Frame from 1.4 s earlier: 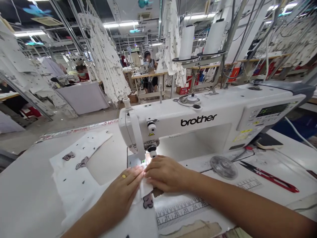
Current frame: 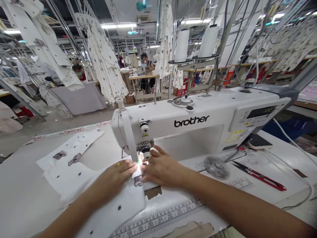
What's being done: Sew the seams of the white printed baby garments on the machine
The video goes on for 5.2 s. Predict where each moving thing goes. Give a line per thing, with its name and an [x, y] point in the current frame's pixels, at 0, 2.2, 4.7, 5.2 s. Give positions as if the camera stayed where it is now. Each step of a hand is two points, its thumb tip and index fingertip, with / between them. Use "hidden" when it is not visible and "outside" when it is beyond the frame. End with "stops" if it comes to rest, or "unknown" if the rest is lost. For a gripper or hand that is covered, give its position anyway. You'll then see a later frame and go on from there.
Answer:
small white printed fabric panel: [89, 182] [104, 225] outside outside
left hand: [129, 173]/[141, 168] outside unknown
right hand: [143, 181]/[144, 172] [137, 214]/[130, 200] [130, 215]/[122, 207] unknown

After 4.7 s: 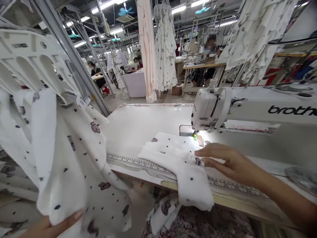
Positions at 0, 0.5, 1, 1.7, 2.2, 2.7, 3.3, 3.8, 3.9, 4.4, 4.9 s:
small white printed fabric panel: [176, 162] [194, 165] [194, 165] hidden hidden hidden hidden hidden hidden hidden hidden
large white printed baby garment: hidden [132, 156] [137, 152] [154, 147] [157, 139] [162, 137] stops
right hand: [204, 160]/[194, 155] [167, 201]/[160, 193] [186, 163]/[164, 165] [211, 163]/[198, 144] [201, 151]/[197, 151] [201, 151]/[198, 148] [206, 163]/[204, 161] [205, 155]/[202, 153] [205, 155]/[203, 153] [205, 151]/[205, 151] [205, 147]/[203, 147]

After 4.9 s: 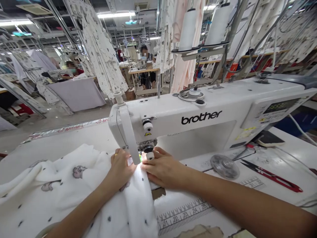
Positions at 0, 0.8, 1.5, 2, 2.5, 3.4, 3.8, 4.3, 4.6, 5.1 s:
small white printed fabric panel: hidden hidden hidden hidden [137, 205] [144, 212] [143, 214] [143, 215] [146, 217] [146, 218]
large white printed baby garment: [78, 193] [79, 200] [74, 196] [80, 195] [70, 195] [72, 194] [73, 190] [76, 192] [81, 188] [76, 190]
left hand: [131, 163]/[131, 164] [124, 194]/[130, 196] [131, 182]/[141, 179] [131, 215]/[141, 189] [116, 170]/[119, 175] [128, 189]/[143, 181] [126, 174]/[133, 170] [137, 169]/[135, 178] [133, 181]/[137, 187] [131, 188]/[147, 178]
right hand: [145, 175]/[145, 173] [154, 225]/[155, 213] [149, 202]/[154, 202] [149, 219]/[154, 216] [151, 235]/[147, 213] [147, 193]/[148, 190] [146, 182]/[143, 176] [148, 182]/[142, 179] [152, 190]/[151, 187] [150, 183]/[145, 177]

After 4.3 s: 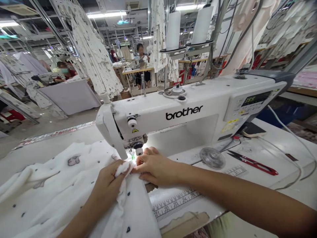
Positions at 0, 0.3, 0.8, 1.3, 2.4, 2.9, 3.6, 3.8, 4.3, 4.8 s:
small white printed fabric panel: [137, 208] [140, 210] [140, 211] [142, 212] [142, 214] outside hidden hidden hidden hidden
large white printed baby garment: [67, 188] [72, 185] [67, 186] [65, 188] [57, 197] outside outside outside outside [41, 235]
left hand: [129, 166]/[128, 174] [126, 178]/[131, 182] [124, 184]/[140, 174] [129, 173]/[132, 178] [125, 172]/[137, 164] [129, 235]/[138, 206] [149, 234]/[149, 221] outside/[152, 219] outside/[158, 207] outside/[111, 211]
right hand: [141, 177]/[135, 175] [145, 184]/[143, 182] [142, 178]/[138, 172] [141, 171]/[139, 166] [141, 167]/[141, 162] [170, 211]/[165, 200] outside/[170, 209] outside/[175, 200] outside/[179, 190] outside

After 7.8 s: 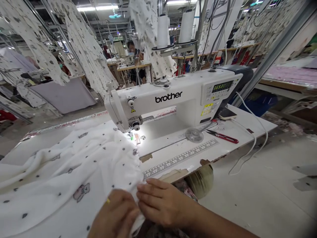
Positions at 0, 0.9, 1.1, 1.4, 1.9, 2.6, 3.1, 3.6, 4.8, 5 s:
large white printed baby garment: [74, 182] [84, 154] [86, 149] [90, 147] [86, 150] [92, 149] [83, 151] [86, 147] [73, 155] [75, 153]
left hand: [130, 195]/[133, 195] [130, 155]/[136, 146] [129, 153]/[136, 145] [128, 146]/[133, 142] [123, 142]/[125, 145] [115, 152]/[126, 145] [116, 146]/[129, 142] [122, 143]/[129, 143] [121, 142]/[116, 153] [128, 147]/[126, 157]
right hand: [143, 208]/[142, 204] [150, 190]/[146, 193] [152, 187]/[155, 181] [146, 180]/[150, 177] [144, 169]/[146, 170] [142, 166]/[146, 169] [138, 159]/[143, 161] [138, 152]/[141, 156] [135, 151]/[138, 153] [140, 153]/[137, 153]

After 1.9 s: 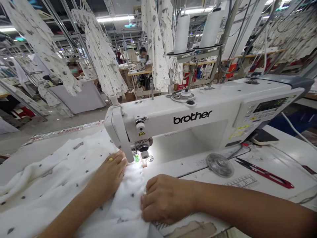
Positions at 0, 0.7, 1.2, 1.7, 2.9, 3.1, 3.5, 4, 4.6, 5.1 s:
small white printed fabric panel: hidden hidden hidden hidden [128, 220] [131, 221] [138, 224] [140, 223] [134, 211] [135, 199]
large white printed baby garment: [72, 185] [79, 184] [70, 186] [74, 180] [54, 193] [56, 192] [69, 187] [72, 186] [62, 188] [68, 183]
left hand: [124, 165]/[127, 166] [113, 179]/[128, 168] [116, 167]/[132, 162] [124, 166]/[132, 166] [121, 169]/[114, 183] [129, 179]/[126, 191] [133, 184]/[133, 180] [129, 189]/[142, 183] [124, 182]/[142, 172] [123, 172]/[140, 166]
right hand: [149, 213]/[152, 216] [146, 210]/[152, 216] [142, 196]/[149, 199] [142, 182]/[146, 188] [139, 181]/[142, 182] [145, 185]/[141, 184] [148, 196]/[149, 198] [150, 200]/[151, 198] [141, 177]/[142, 174] [143, 176]/[140, 166]

